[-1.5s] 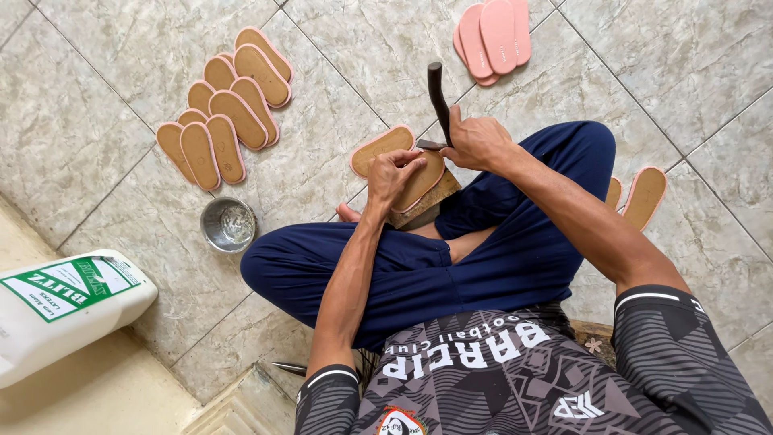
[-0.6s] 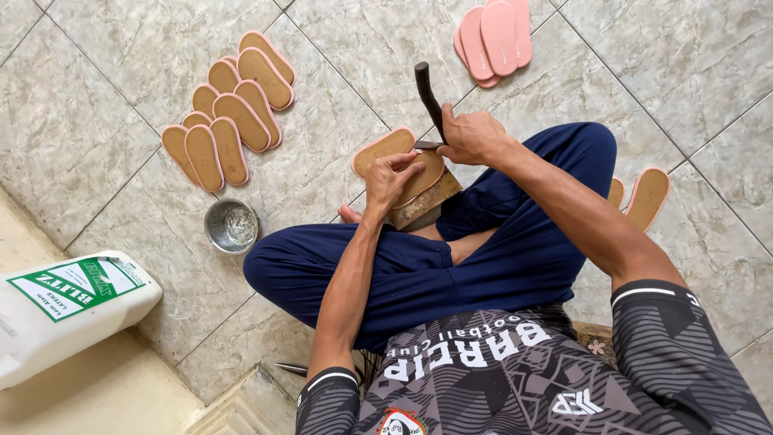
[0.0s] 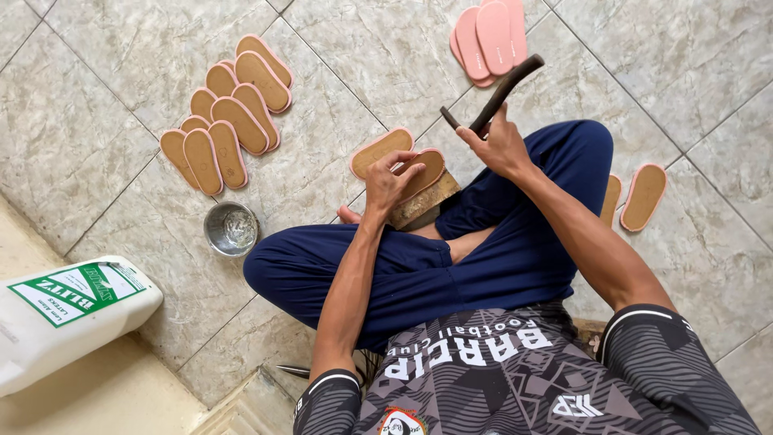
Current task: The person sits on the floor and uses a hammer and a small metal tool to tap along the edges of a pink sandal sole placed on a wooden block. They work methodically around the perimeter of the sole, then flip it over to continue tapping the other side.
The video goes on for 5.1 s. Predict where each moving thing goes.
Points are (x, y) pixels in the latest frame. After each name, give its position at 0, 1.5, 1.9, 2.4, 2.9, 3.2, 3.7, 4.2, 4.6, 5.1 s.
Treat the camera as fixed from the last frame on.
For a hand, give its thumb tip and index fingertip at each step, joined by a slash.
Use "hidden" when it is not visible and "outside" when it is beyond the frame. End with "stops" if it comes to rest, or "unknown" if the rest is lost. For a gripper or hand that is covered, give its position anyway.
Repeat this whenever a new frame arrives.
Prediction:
hammer with curved dark handle: (488, 111) (435, 120) (458, 105) (435, 131) (434, 118) (445, 125) (439, 137) (444, 128) (458, 123) (448, 141)
tan sandal sole with pink edge: (419, 173) (423, 174) (427, 167) (425, 175) (425, 170) (432, 170) (428, 174) (433, 171) stops
right hand: (455, 129)/(493, 100) (440, 148)/(452, 120) (449, 137)/(475, 93) (441, 158)/(451, 120) (436, 148)/(450, 109) (448, 158)/(463, 123) (439, 165)/(454, 124) (439, 161)/(462, 124) (448, 155)/(476, 123) (441, 165)/(462, 138)

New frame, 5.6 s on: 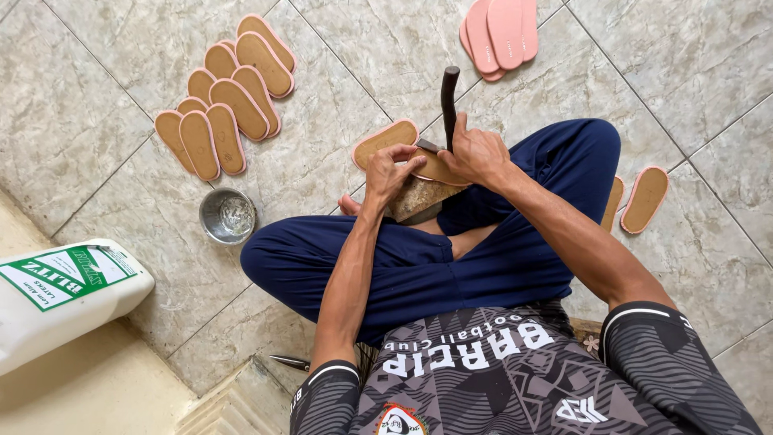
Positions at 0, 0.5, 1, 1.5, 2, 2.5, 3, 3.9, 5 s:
right hand: (441, 154)/(468, 112) (441, 154)/(460, 113) (440, 149)/(461, 113) (443, 146)/(463, 110) (442, 150)/(456, 108) (440, 147)/(458, 112) (442, 147)/(447, 106) stops

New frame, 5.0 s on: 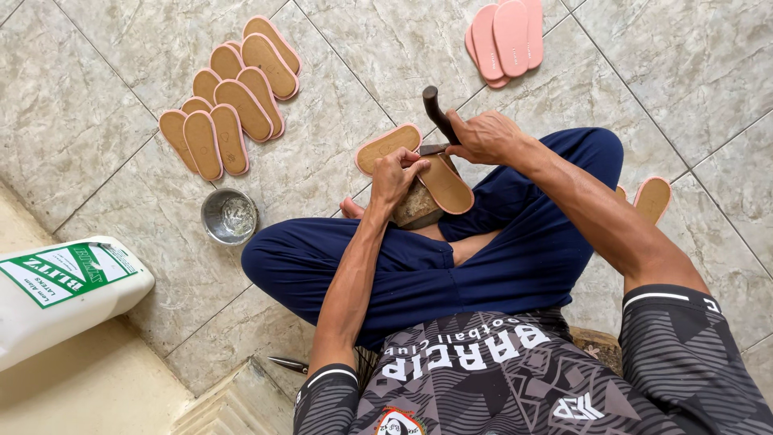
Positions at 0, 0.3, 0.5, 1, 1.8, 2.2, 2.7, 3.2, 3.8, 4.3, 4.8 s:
hammer with curved dark handle: (442, 124) (464, 111) (449, 118) (442, 124) (458, 113) (452, 120) (453, 115) (465, 121) (467, 122) (458, 123) (459, 127)
right hand: (448, 154)/(455, 113) (454, 143)/(476, 109) (444, 149)/(465, 119) (445, 154)/(457, 114) (453, 147)/(476, 113) (450, 155)/(465, 117) (448, 149)/(468, 110) (454, 155)/(481, 115) (458, 157)/(485, 120) (457, 160)/(477, 122) (461, 155)/(474, 125)

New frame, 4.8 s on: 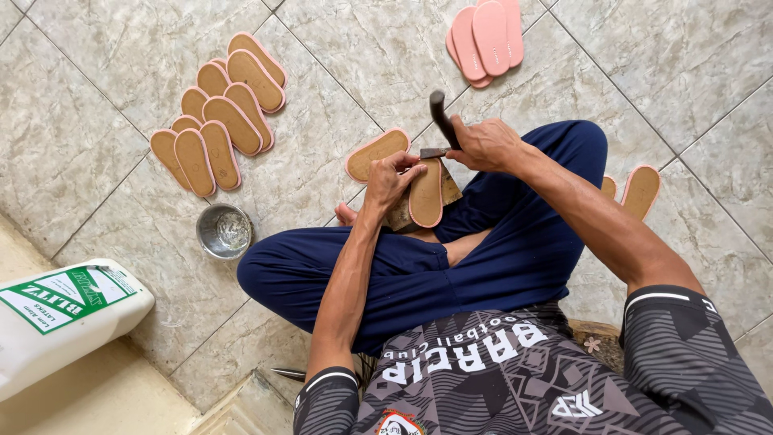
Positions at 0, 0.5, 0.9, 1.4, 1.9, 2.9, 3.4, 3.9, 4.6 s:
hammer with curved dark handle: (446, 128) (438, 128) (443, 140) (446, 121) (446, 130) (461, 109) (443, 124) (458, 119) (443, 132)
right hand: (449, 155)/(460, 125) (447, 153)/(454, 121) (448, 155)/(456, 132) (444, 154)/(462, 122) (448, 155)/(457, 123) (455, 140)/(473, 97) (446, 159)/(460, 124) (452, 150)/(473, 115) (448, 154)/(452, 118)

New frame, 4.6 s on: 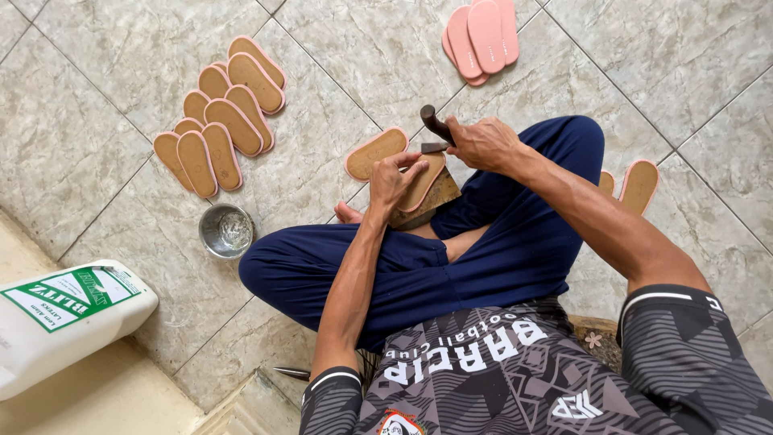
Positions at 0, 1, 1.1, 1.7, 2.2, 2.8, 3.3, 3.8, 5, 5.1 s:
hammer with curved dark handle: (441, 130) (458, 115) (453, 120) (447, 122) (443, 121) (420, 148) (481, 149) (429, 152) (436, 132) (460, 134)
left hand: (430, 159)/(420, 149) (431, 164)/(419, 147) (430, 167)/(420, 151) (425, 167)/(410, 154) (413, 171)/(396, 157) (413, 170)/(383, 162) (416, 191)/(377, 178) (411, 181)/(392, 169) (415, 185)/(400, 175) (415, 187)/(402, 173)
right hand: (446, 151)/(450, 116) (455, 148)/(473, 106) (451, 150)/(470, 108) (446, 151)/(461, 119) (439, 150)/(458, 110) (425, 172)/(436, 136) (462, 169)/(491, 143) (430, 179)/(442, 153) (419, 164)/(435, 148) (434, 157)/(442, 155)

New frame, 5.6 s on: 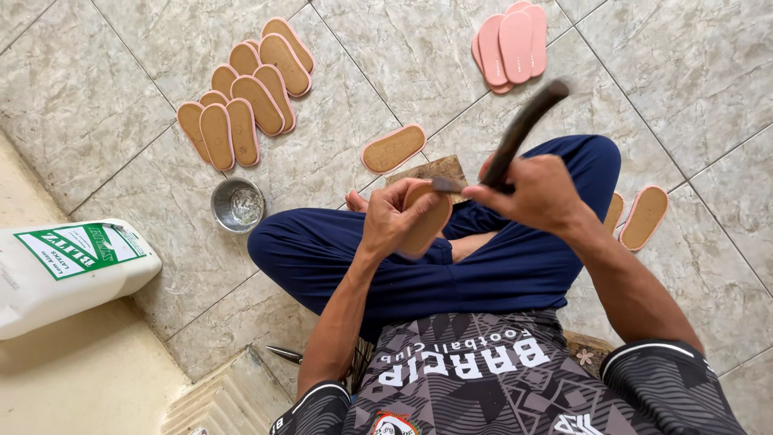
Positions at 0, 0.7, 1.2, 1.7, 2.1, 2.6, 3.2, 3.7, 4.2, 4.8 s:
hammer with curved dark handle: (504, 152) (549, 129) (497, 167) (478, 160) (469, 165) (458, 150) (498, 139) (479, 151) (506, 162) (473, 164)
tan sandal sole with pink edge: (423, 221) (424, 209) (435, 198) (434, 195) (434, 194) (433, 188) (437, 185) (428, 184) (437, 182) (443, 193)
left hand: (432, 199)/(432, 190) (437, 191)/(433, 180) (440, 188)/(424, 167) (441, 186)/(422, 165) (443, 184)/(426, 161) (444, 188)/(420, 165) (440, 191)/(441, 170) (433, 190)/(387, 173) (438, 183)/(413, 139) (451, 199)/(438, 166)
right hand: (471, 195)/(489, 178) (499, 163)/(506, 151) (479, 187)/(490, 180) (469, 174)/(481, 171) (465, 185)/(477, 172) (466, 167)/(469, 154) (483, 160)/(491, 152) (484, 168)/(491, 155) (488, 183)/(497, 169) (472, 184)/(479, 177)

